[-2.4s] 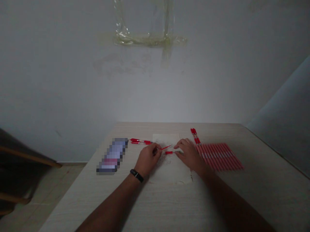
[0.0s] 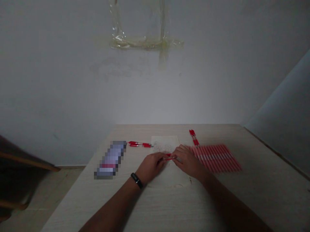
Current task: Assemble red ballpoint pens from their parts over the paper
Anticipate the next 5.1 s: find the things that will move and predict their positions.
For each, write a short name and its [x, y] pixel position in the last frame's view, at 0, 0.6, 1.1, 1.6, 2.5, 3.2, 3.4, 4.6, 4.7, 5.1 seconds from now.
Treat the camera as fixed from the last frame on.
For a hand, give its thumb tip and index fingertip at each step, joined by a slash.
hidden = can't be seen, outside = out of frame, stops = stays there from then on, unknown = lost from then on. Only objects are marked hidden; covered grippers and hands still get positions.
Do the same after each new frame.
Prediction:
left hand: [166, 161]/[170, 159] [157, 158]/[161, 154] [157, 159]/[161, 155] [159, 159]/[162, 154] [163, 160]/[165, 155] [167, 164]/[169, 157] [167, 163]/[167, 155] [166, 163]/[169, 154] stops
right hand: [174, 159]/[173, 159] [181, 156]/[181, 157] [178, 160]/[178, 159] [178, 161]/[178, 160] [175, 159]/[175, 159] [170, 163]/[170, 162] [170, 162]/[172, 160] [170, 167]/[170, 162] stops

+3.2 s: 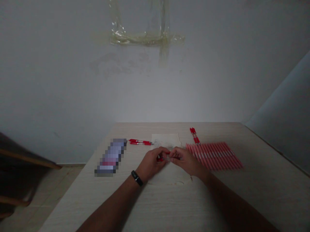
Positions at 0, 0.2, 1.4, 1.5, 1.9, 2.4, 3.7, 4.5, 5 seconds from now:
clear pen barrel with red clip: [164, 157] [163, 156] [163, 157] [163, 156] [163, 156] [163, 154] [167, 161] [174, 167] [172, 167]
small red pen plunger: hidden hidden hidden hidden hidden [170, 159] [183, 151] [181, 153] [181, 154]
left hand: [167, 161]/[169, 154] [167, 160]/[167, 152] [166, 160]/[170, 151] [166, 160]/[170, 151] [167, 160]/[170, 151] [165, 160]/[169, 150] [168, 166]/[175, 157] [173, 170]/[178, 161] [173, 169]/[178, 162]
right hand: [170, 160]/[171, 159] [171, 159]/[172, 157] [170, 164]/[170, 159] [170, 165]/[170, 160] [170, 165]/[170, 162] [171, 165]/[169, 160] [180, 154]/[181, 154] [180, 155]/[181, 156] [179, 156]/[179, 157]

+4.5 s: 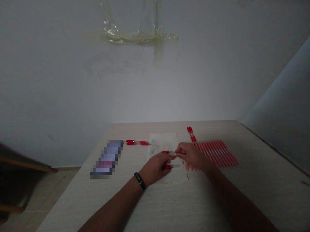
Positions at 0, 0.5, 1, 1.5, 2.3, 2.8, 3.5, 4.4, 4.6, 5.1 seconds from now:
small red pen plunger: [178, 152] [177, 153] [177, 153] [173, 158] [179, 159] [180, 159] [176, 163] stops
left hand: [170, 170]/[175, 160] [170, 169]/[175, 162] [165, 163]/[170, 157] [167, 162]/[168, 161] [164, 161]/[164, 162] [164, 163]/[164, 163] [157, 162]/[159, 162] [158, 158]/[160, 157] [159, 158]/[161, 159] [161, 160]/[162, 162]
right hand: [177, 155]/[178, 156] [175, 155]/[176, 157] [176, 156]/[175, 157] [173, 160]/[172, 159] [177, 162]/[177, 161] [177, 162]/[179, 162] [181, 160]/[182, 162] [180, 156]/[180, 157] stops

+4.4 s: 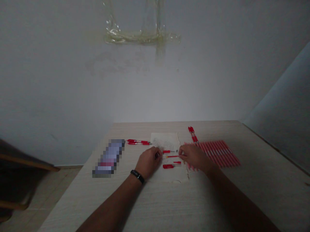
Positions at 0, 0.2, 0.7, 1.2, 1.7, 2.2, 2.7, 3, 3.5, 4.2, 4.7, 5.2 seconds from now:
left hand: [159, 157]/[161, 157] [160, 157]/[162, 158] [162, 159]/[163, 161] [162, 161]/[164, 162] [162, 161]/[164, 161] [154, 147]/[154, 150] [153, 143]/[152, 150] [153, 145]/[154, 150] [155, 150]/[157, 150] [157, 152]/[158, 151] [163, 160]/[164, 161] [163, 162]/[164, 162]
right hand: [181, 155]/[181, 157] [180, 156]/[180, 157] [180, 155]/[181, 157] [180, 156]/[180, 158] [180, 155]/[180, 158] [189, 144]/[191, 146] [190, 142]/[191, 145] [191, 142]/[190, 144] [190, 143]/[189, 144] [187, 143]/[189, 146] [181, 159]/[181, 158] [180, 159]/[180, 161]

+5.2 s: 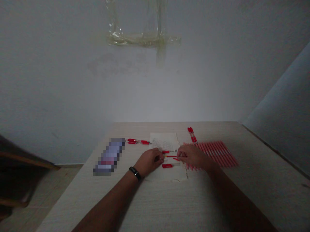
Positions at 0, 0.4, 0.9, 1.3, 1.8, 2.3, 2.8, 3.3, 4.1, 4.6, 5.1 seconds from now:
small red pen plunger: [176, 159] [176, 159] [175, 157] [172, 156] [171, 156] [172, 156] [172, 156] [169, 155] [175, 151] [177, 151] [178, 149]
left hand: [162, 161]/[163, 161] [163, 162]/[163, 161] [163, 159]/[163, 160] [164, 158]/[164, 158] [165, 157]/[165, 159] [164, 156]/[164, 157] [164, 156]/[164, 158] [166, 155]/[165, 157] [170, 166]/[167, 157] [168, 169]/[172, 162] [166, 163]/[166, 161]
right hand: [179, 159]/[179, 160] [179, 160]/[179, 160] [179, 158]/[179, 159] [177, 158]/[176, 158] [176, 157]/[174, 157] [176, 157]/[174, 157] [176, 157]/[174, 157] [170, 156]/[169, 154] [175, 154]/[175, 154] [175, 153]/[175, 154] [178, 149]/[178, 150]

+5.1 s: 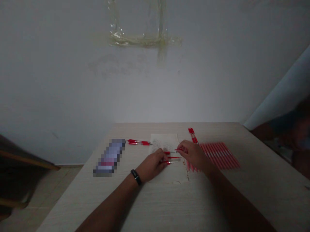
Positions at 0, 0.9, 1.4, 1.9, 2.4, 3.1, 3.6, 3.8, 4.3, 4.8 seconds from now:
red pen grip section: [168, 153] [168, 153] [168, 153] [168, 153] [167, 153] [166, 153] [170, 153] [173, 152] [176, 148] [174, 150]
clear pen barrel with red clip: [169, 163] [168, 155] [166, 155] [167, 155] [168, 155] [160, 151] [163, 152] stops
left hand: [167, 164]/[167, 162] [165, 160]/[166, 158] [163, 158]/[164, 156] [164, 157]/[164, 156] [164, 160]/[170, 155] [159, 156]/[160, 154] [162, 157]/[164, 154] [161, 157]/[165, 154] [160, 156]/[165, 154] [161, 153]/[165, 152]
right hand: [179, 150]/[179, 151] [176, 155]/[172, 150] [177, 155]/[174, 153] [178, 154]/[176, 154] [178, 153]/[178, 155] [169, 154]/[169, 153] [172, 156]/[169, 155] [173, 154]/[172, 153] [176, 150]/[175, 150] [177, 150]/[176, 149]

